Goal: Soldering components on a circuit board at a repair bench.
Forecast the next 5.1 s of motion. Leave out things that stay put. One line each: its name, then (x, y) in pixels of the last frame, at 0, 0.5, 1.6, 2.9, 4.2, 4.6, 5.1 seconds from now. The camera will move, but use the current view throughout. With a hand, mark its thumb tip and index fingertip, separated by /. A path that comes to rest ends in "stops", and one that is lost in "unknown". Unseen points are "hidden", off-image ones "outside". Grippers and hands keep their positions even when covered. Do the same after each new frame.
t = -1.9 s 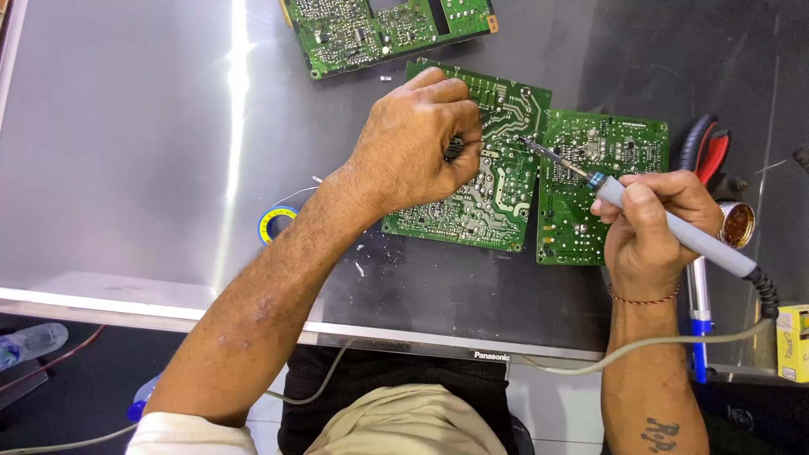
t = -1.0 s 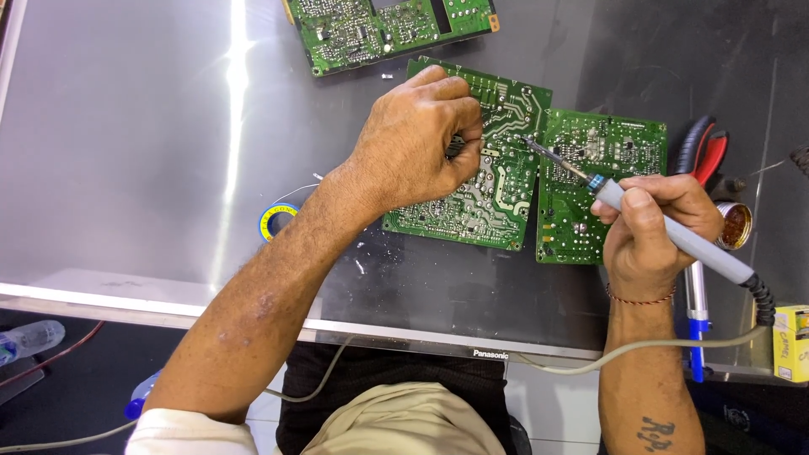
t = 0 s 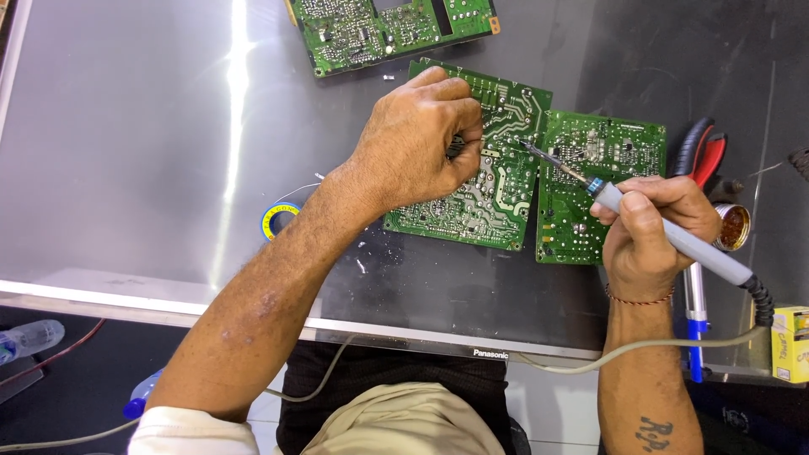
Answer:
grey soldering iron: (664, 227) (661, 224) (665, 225) (663, 226) (656, 228) (628, 252) (633, 252)
right hand: (632, 195)/(634, 199) (627, 197)/(631, 195) (634, 190)/(633, 192) (631, 196)/(635, 197) (624, 196)/(627, 192) (592, 215)/(600, 209) (604, 210)/(610, 207)

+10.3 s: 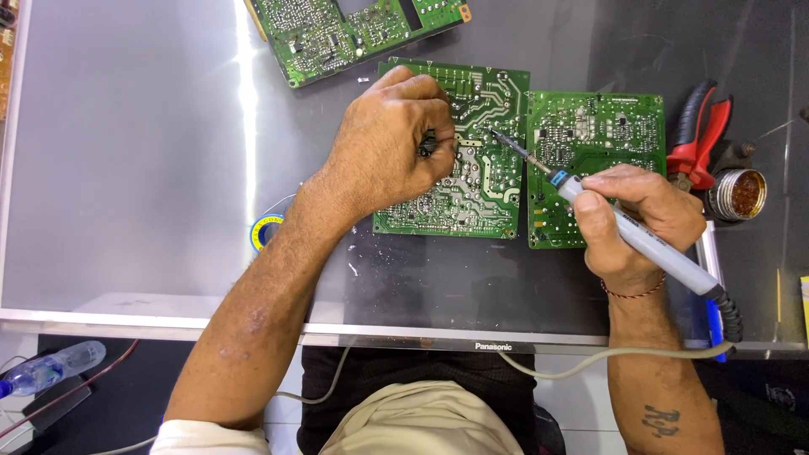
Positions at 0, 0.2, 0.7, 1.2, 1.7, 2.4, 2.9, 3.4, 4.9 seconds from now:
grey soldering iron: (623, 225) (644, 212) (641, 215) (632, 222) (631, 223) (630, 227) (631, 226) (655, 226) (650, 221)
left hand: (437, 144)/(440, 153) (438, 142)/(440, 151) (440, 141)/(440, 152) (439, 143)/(442, 151) (440, 143)/(443, 149) (446, 136)/(446, 143) (444, 137)/(442, 142) (449, 125)/(448, 126) (451, 145)/(459, 155)
right hand: (586, 188)/(590, 184) (603, 172)/(603, 172) (598, 177)/(604, 175) (592, 185)/(597, 181) (591, 186)/(597, 180) (590, 186)/(598, 185) (593, 186)/(601, 185) (621, 190)/(628, 185) (611, 185)/(618, 180)

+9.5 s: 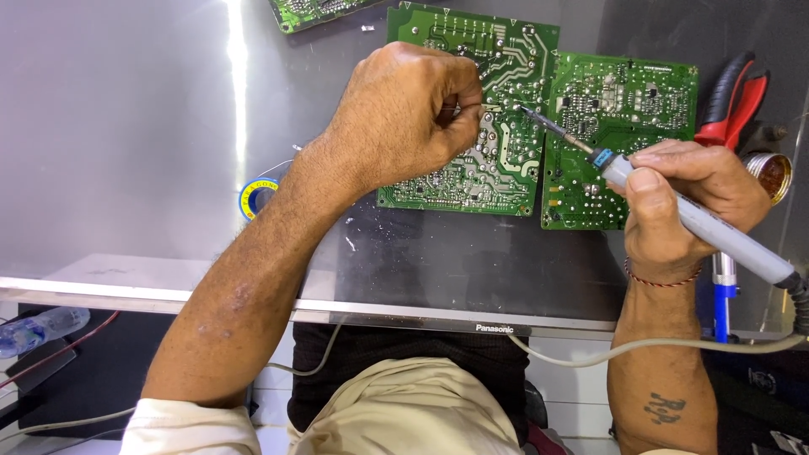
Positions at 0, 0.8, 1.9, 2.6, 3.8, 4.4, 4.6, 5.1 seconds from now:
left hand: (457, 111)/(465, 121) (459, 114)/(472, 122) (467, 118)/(473, 126) (460, 116)/(472, 129) (463, 116)/(474, 123) (449, 90)/(459, 108) (447, 99)/(460, 115) (448, 106)/(459, 116)

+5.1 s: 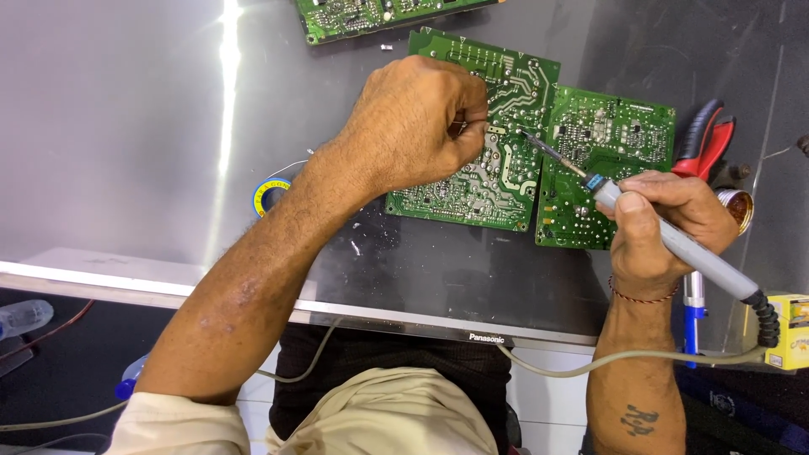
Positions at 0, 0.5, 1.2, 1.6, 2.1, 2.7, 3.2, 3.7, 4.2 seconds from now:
grey soldering iron: (664, 233) (662, 234) (655, 241) stops
left hand: (462, 124)/(471, 134) (457, 131)/(464, 143) (461, 132)/(464, 148) (457, 135)/(467, 151) (475, 135)/(481, 137) (480, 134)/(481, 136) (482, 133)/(482, 133) (461, 128)/(465, 146) (463, 132)/(470, 143)
right hand: (630, 194)/(636, 187) (629, 194)/(636, 186) (620, 201)/(632, 195) (616, 201)/(627, 193) stops

